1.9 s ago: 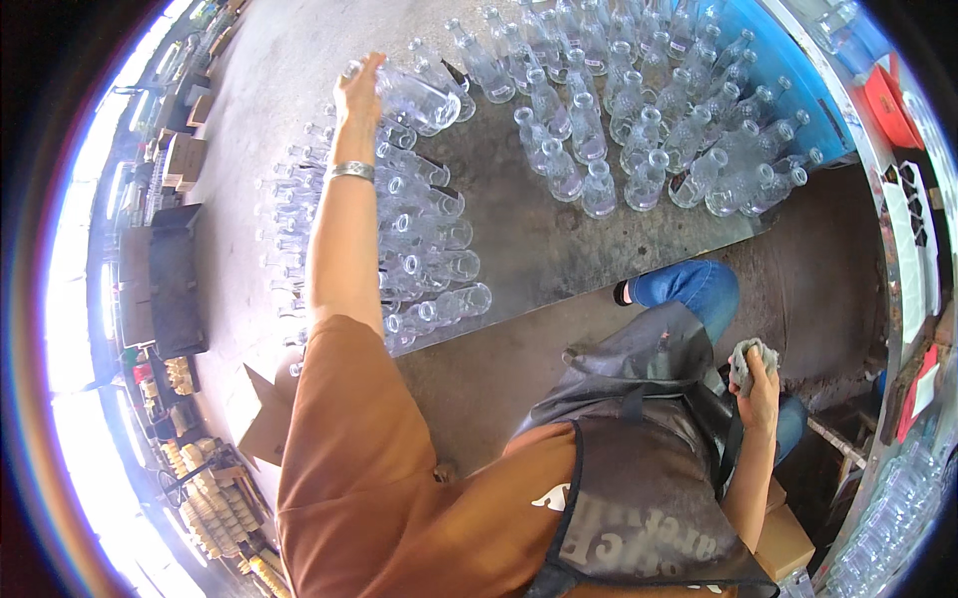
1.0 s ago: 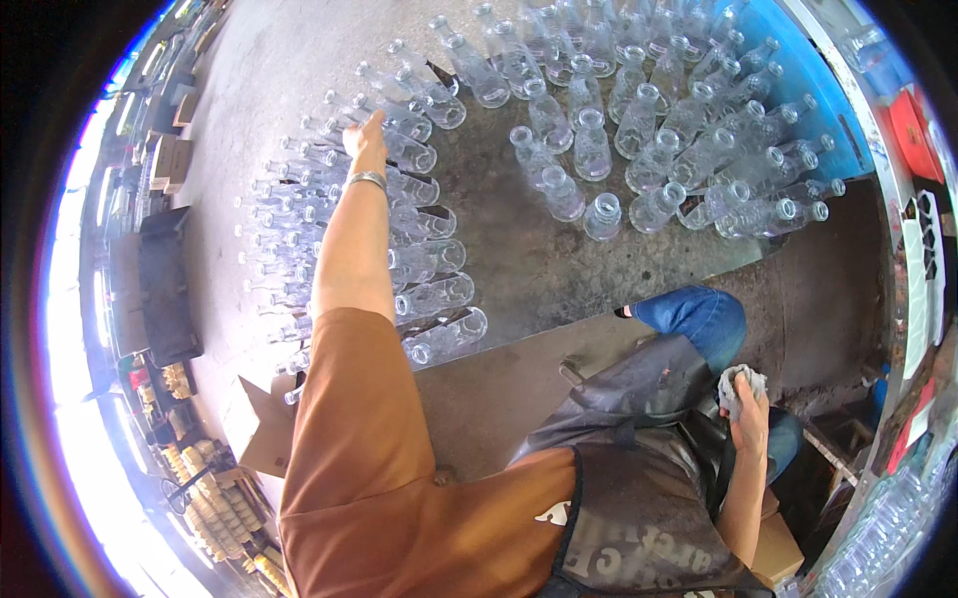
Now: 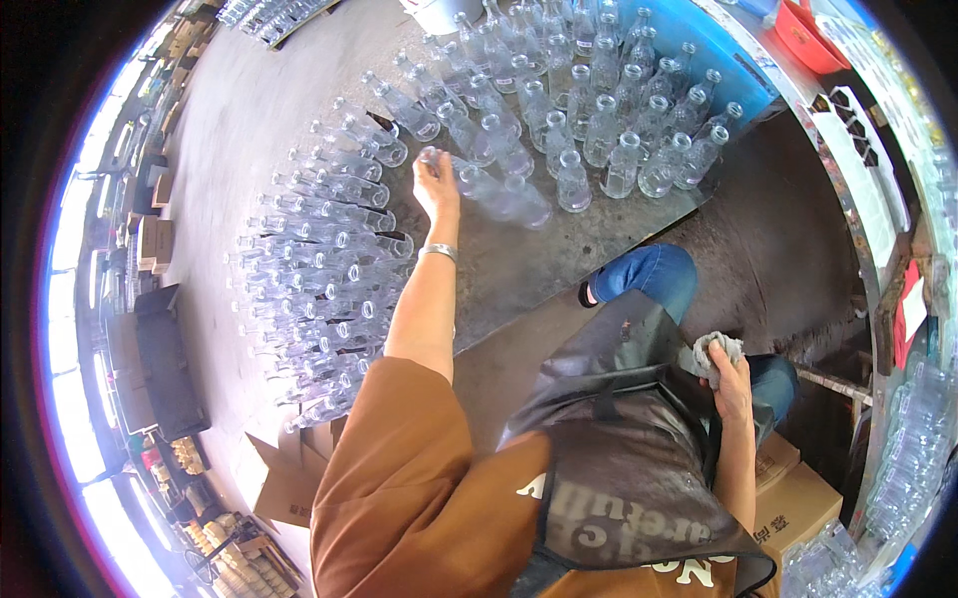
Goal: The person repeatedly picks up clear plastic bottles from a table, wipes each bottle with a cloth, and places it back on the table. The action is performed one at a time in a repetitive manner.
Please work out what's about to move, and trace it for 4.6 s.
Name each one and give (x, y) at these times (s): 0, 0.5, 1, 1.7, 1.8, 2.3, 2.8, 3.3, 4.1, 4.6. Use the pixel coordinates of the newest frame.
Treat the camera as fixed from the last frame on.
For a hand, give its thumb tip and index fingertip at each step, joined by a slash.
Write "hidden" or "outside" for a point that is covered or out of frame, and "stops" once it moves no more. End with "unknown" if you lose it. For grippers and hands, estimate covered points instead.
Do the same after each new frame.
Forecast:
gray wiping cloth: (716, 353) (705, 331) (682, 364) (694, 343) (710, 336) (709, 327) (703, 322) (707, 336) (667, 370) (663, 379)
clear bottle with black label: (472, 181) (539, 303) (633, 387) (591, 339) (519, 289) (386, 167) (388, 167) (378, 162) stops
clear bottle with black label: (501, 200) (501, 200) (501, 200) (501, 200) (501, 200) (501, 200) (501, 200) (489, 191) (616, 375) (628, 390)
left hand: (445, 154)/(433, 153) (463, 197)/(506, 182) (654, 290)/(677, 285) (538, 242)/(569, 232) (454, 213)/(468, 206) (360, 144)/(353, 154) (368, 142)/(354, 149) (487, 173)/(458, 164) (610, 271)/(657, 278) (636, 278)/(676, 299)
right hand: (718, 343)/(706, 345) (703, 328)/(693, 319) (669, 370)/(661, 346) (689, 331)/(677, 331) (711, 321)/(701, 323) (710, 312)/(703, 314) (703, 307)/(696, 312) (711, 322)/(703, 323) (653, 380)/(650, 361) (649, 395)/(651, 375)

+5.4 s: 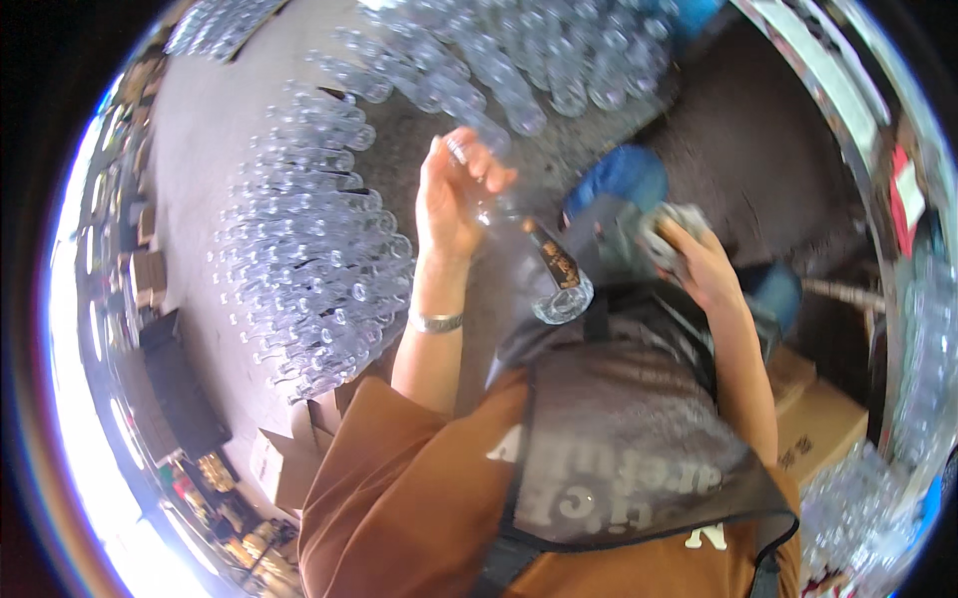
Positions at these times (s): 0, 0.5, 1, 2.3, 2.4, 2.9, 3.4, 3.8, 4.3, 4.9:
gray wiping cloth: (672, 236) (713, 238) (699, 226) (653, 228) (644, 241) (632, 256) (623, 252) (626, 238) (712, 236) (710, 236)
clear bottle with black label: (527, 242) (376, 117) (368, 106) (377, 111) (377, 111) (377, 111) (377, 111) (377, 111) hidden hidden
clear bottle with black label: (409, 81) (409, 81) (409, 81) (567, 271) (585, 281) (595, 290) (592, 283) (583, 270) (379, 128) (395, 81)
left hand: (432, 142)/(470, 139) (340, 95)/(336, 98) (342, 78)/(330, 85) (503, 119)/(529, 117) (534, 122)/(560, 125) (553, 128)/(578, 135) (560, 128)/(585, 143) (512, 131)/(569, 156) (347, 93)/(343, 99) (371, 49)/(367, 59)
right hand: (666, 220)/(653, 224) (715, 222)/(706, 226) (699, 212)/(691, 218) (648, 219)/(634, 214) (636, 230)/(620, 227) (607, 257)/(604, 254) (599, 259)/(603, 248) (608, 225)/(599, 230) (713, 219)/(702, 222) (710, 218)/(700, 227)

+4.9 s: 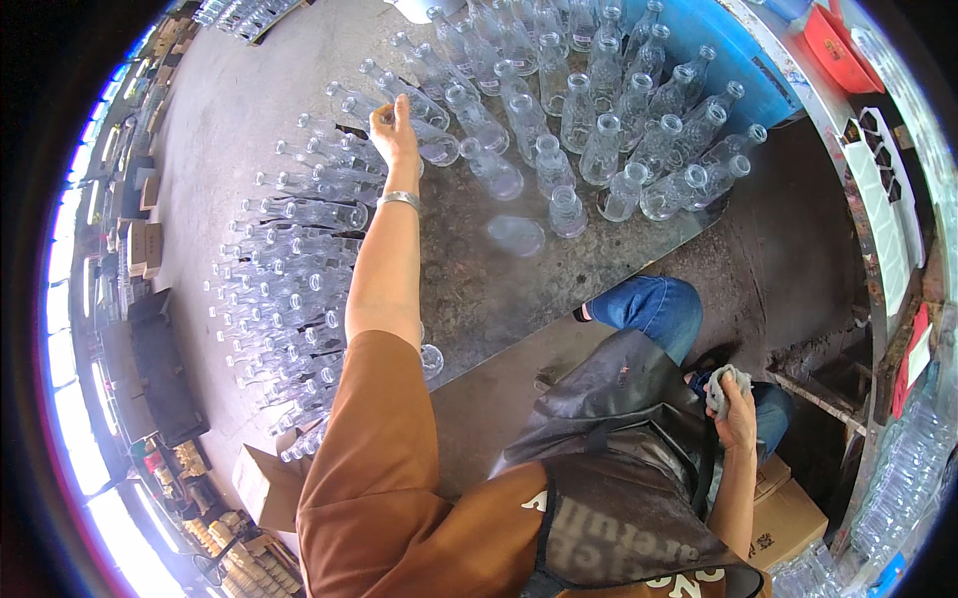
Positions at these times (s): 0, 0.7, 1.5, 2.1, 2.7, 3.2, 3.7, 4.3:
gray wiping cloth: (726, 389) (722, 393) (695, 431) (668, 456) (676, 436) (726, 397) (715, 383) (711, 383)
clear bottle with black label: (427, 141) (386, 160) (386, 160) (386, 160) (386, 160) hidden hidden hidden
clear bottle with black label: (515, 235) (515, 235) (625, 480) (652, 531) (662, 543) (457, 353) (365, 242) (502, 333)
left hand: (403, 96)/(397, 106) (462, 200)/(423, 177) (615, 344)/(657, 327) (654, 380)/(699, 373) (652, 368)/(698, 364) (411, 249)/(402, 233) (337, 196)/(327, 196) (478, 172)/(422, 148)
right hand: (731, 372)/(718, 376) (726, 379)/(718, 381) (690, 438)/(680, 419) (653, 469)/(652, 450) (665, 438)/(656, 424) (728, 385)/(720, 382) (717, 369)/(708, 369) (714, 371)/(706, 370)

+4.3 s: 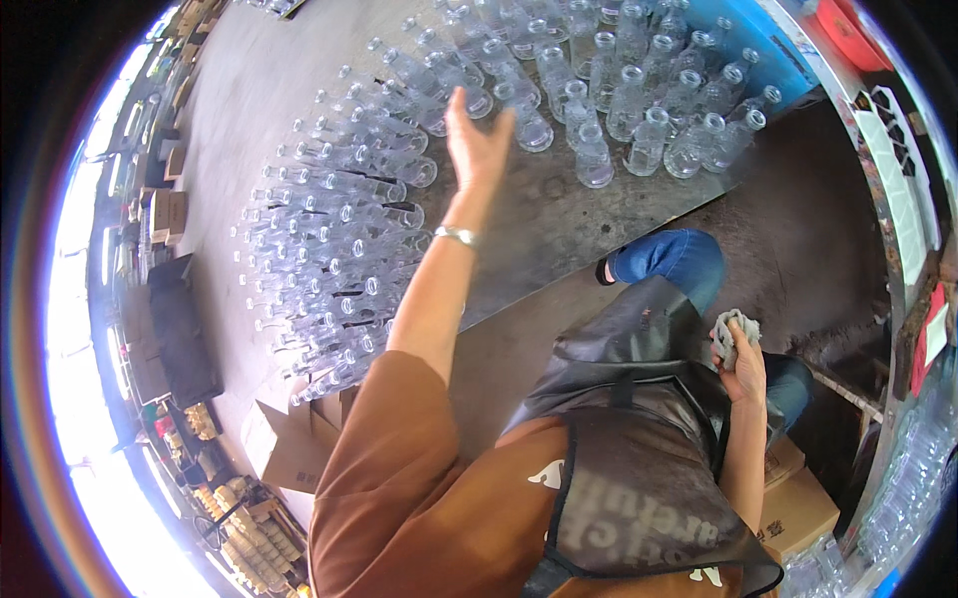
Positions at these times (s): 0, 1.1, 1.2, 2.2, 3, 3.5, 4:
gray wiping cloth: (732, 335) (715, 375) (715, 376) (708, 366) (743, 353) (736, 348) (744, 350)
clear bottle with black label: (524, 118) (649, 368) (649, 369) (644, 356) (444, 141) (434, 143) (420, 117)
clear bottle with black label: (461, 84) (461, 84) (461, 84) (461, 84) (461, 84) (461, 84) (514, 85)
left hand: (510, 115)/(459, 92) (687, 288)/(727, 291) (688, 289)/(729, 293) (678, 277)/(722, 294) (427, 112)/(419, 114) (414, 109)/(391, 113) (511, 47)/(483, 46)
right hand: (734, 322)/(727, 322) (699, 381)/(694, 367) (699, 380)/(694, 367) (698, 364)/(685, 351) (751, 337)/(742, 337) (743, 333)/(736, 333) (750, 338)/(742, 337)

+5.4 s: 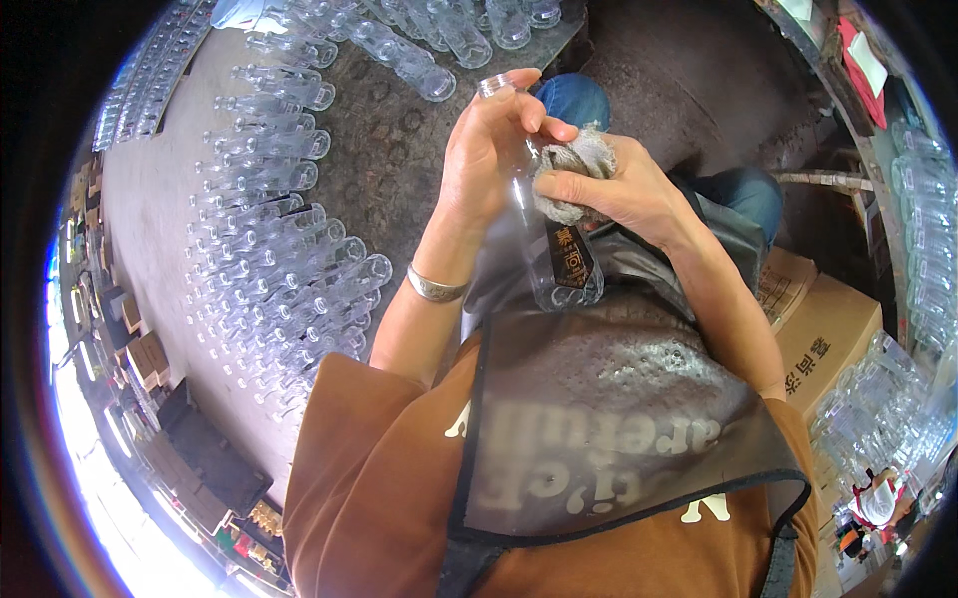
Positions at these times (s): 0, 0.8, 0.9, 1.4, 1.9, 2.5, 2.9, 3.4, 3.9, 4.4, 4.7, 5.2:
gray wiping cloth: (573, 172) (589, 155) (629, 147) (691, 168) (681, 162) (688, 172) (694, 164) (652, 180) (654, 190) (641, 175) (723, 178) (731, 175)
clear bottle with black label: (545, 212) (526, 199) (478, 179) (326, 116) (321, 110) (315, 103) (315, 103) (315, 103) (315, 103) hidden hidden hidden
clear bottle with black label: (424, 75) (424, 75) (424, 75) (424, 75) (424, 75) (422, 72) (480, 132) (600, 227) (608, 232) (577, 212) (383, 157) (304, 191)
left hand: (499, 89)/(532, 78) (447, 87)/(477, 70) (379, 100)/(396, 80) (297, 98)/(292, 105) (289, 88)/(284, 96) (415, 50)/(387, 51) (395, 45)/(426, 29) (576, 79)/(633, 88) (575, 82)/(635, 92) (498, 79)/(548, 74) (332, 145)/(331, 140) (270, 181)/(268, 188)
right hand: (548, 184)/(552, 178) (583, 140)/(573, 151) (621, 128)/(608, 138) (690, 148)/(680, 153) (678, 143)/(670, 149) (686, 153)/(678, 157) (693, 155)/(680, 149) (633, 188)/(618, 184) (632, 190)/(615, 184) (639, 165)/(625, 167) (721, 160)/(708, 157) (732, 159)/(720, 157)

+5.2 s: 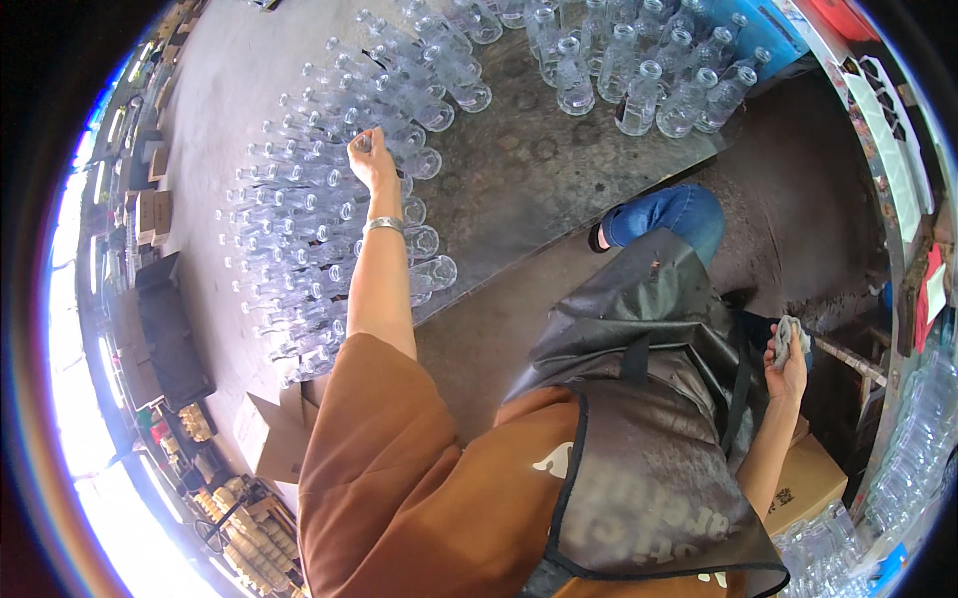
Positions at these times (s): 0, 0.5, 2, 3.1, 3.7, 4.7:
gray wiping cloth: (787, 339) (785, 335) (766, 353) (762, 356) (779, 355) (767, 340)
clear bottle with black label: (407, 157) (408, 158) (614, 192) (614, 192) hidden hidden
clear bottle with black label: hidden hidden (707, 359) (712, 366) (487, 147) (472, 82)
left hand: (378, 128)/(371, 133) (382, 129)/(368, 132) (760, 244)/(782, 260) (780, 267)/(793, 283) (463, 119)/(461, 112) (472, 62)/(433, 49)
right hand: (795, 327)/(786, 320) (793, 321)/(782, 315) (761, 355)/(752, 337) (755, 352)/(739, 344) (789, 343)/(781, 336) (774, 325)/(764, 322)

